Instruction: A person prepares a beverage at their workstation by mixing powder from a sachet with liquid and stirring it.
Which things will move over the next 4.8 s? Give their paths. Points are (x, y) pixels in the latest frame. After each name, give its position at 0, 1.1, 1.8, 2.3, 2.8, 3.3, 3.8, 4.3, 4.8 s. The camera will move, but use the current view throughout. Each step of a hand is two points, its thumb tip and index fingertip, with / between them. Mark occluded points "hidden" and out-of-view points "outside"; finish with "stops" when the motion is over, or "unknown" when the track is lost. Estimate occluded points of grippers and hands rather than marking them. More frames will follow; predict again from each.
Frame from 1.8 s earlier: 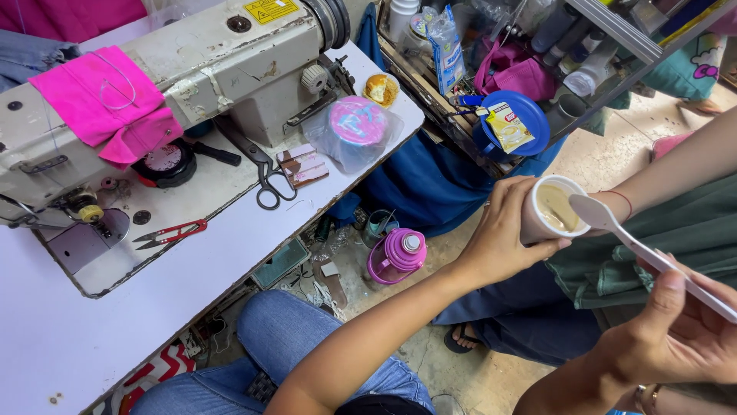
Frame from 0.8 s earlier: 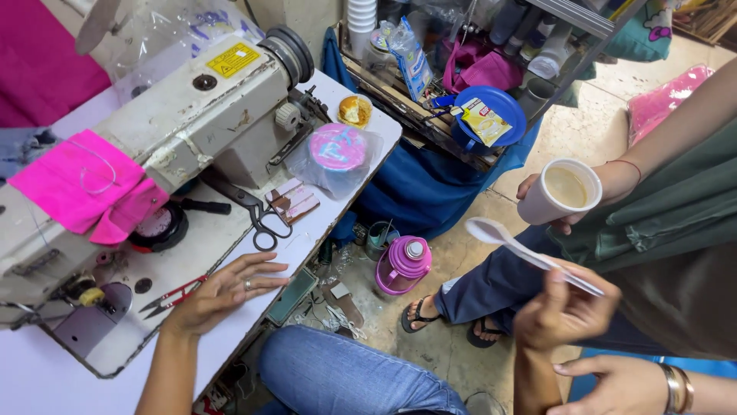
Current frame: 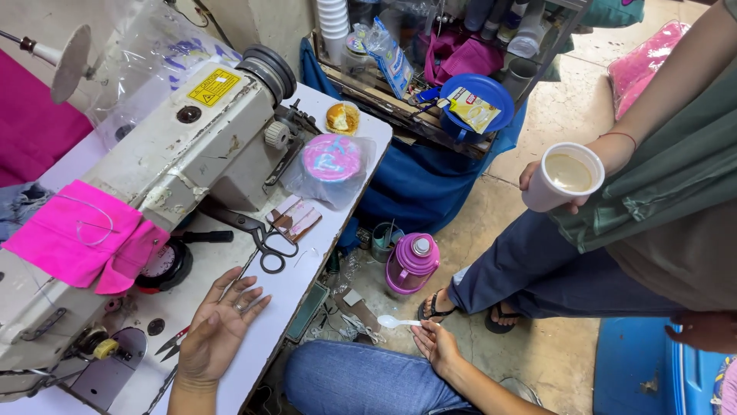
left hand: (217, 317)/(240, 270) (202, 310)/(223, 267) (201, 310)/(220, 267) (199, 312)/(219, 267) (199, 312)/(218, 268) (209, 309)/(214, 268) (208, 306)/(211, 269) (206, 303)/(209, 275) (206, 303)/(198, 303)

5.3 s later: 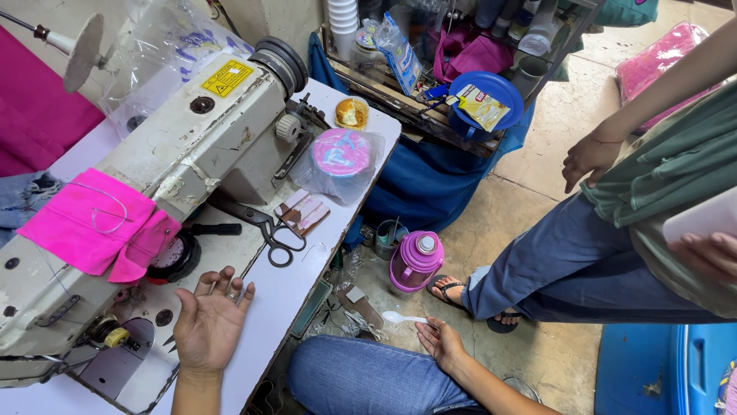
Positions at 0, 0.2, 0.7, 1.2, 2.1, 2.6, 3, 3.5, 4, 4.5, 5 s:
white plastic spoon: (404, 318) (405, 318) (405, 318) (486, 280) (486, 266) (383, 331) (385, 326) (425, 305) (599, 288) (500, 291) (449, 229)
left hand: (179, 287)/(213, 279) (181, 288)/(213, 273) (178, 288)/(212, 271) (182, 292)/(211, 272) (188, 292)/(211, 273) (181, 290)/(207, 272) (187, 295)/(207, 277) (231, 307)/(211, 279) (238, 322)/(255, 290) (214, 304)/(229, 299) (208, 292)/(236, 283)
right hand: (431, 320)/(426, 317) (432, 321)/(427, 317) (432, 319)/(427, 317) (510, 277)/(504, 274) (514, 260)/(510, 255) (409, 322)/(403, 320) (411, 319)/(404, 319) (453, 306)/(448, 307) (623, 307)/(614, 304) (517, 304)/(516, 299) (478, 242)/(474, 243)

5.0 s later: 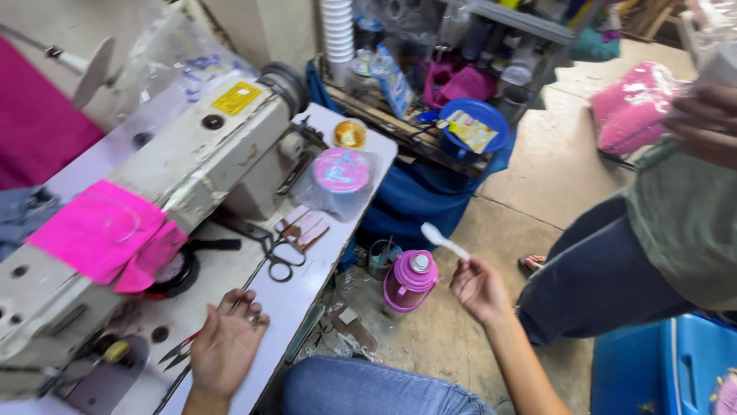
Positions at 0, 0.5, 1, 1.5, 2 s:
white plastic spoon: (444, 242) (320, 250) (304, 236) (423, 298) (399, 283)
left hand: (209, 303)/(237, 294) (233, 310)/(232, 286) (218, 320)/(261, 298) unknown
right hand: (472, 255)/(468, 256) (356, 264)/(347, 257) (307, 271)/(304, 262) (414, 317)/(414, 312) (390, 297)/(386, 291)

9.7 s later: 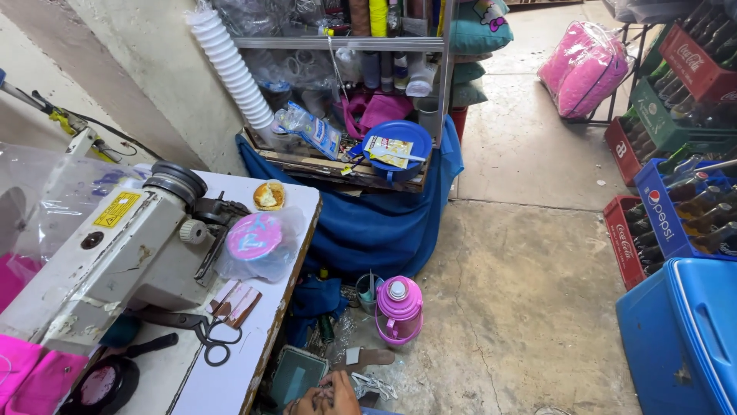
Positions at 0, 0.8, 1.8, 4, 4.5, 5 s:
bread bun in paper liner: (268, 196) (268, 196) (272, 200) hidden hidden (304, 262)
left hand: (323, 390)/(328, 394) (307, 396)/(313, 387) (312, 390)/(314, 385) unknown
right hand: (333, 398)/(323, 385) (354, 288)/(352, 290) (255, 199)/(267, 190) unknown

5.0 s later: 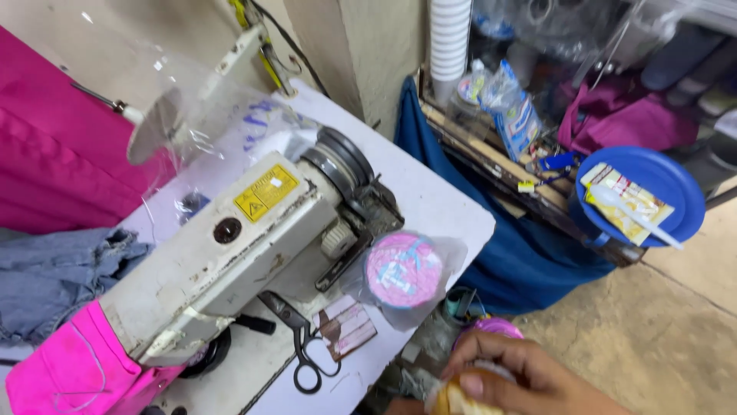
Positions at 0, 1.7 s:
bread bun in paper liner: (472, 398) (437, 216)
pink-lidded tub in plastic bag: (403, 278) (511, 333)
left hand: (479, 398)/(454, 360) outside
right hand: (464, 380)/(450, 383) (508, 370)/(517, 301)

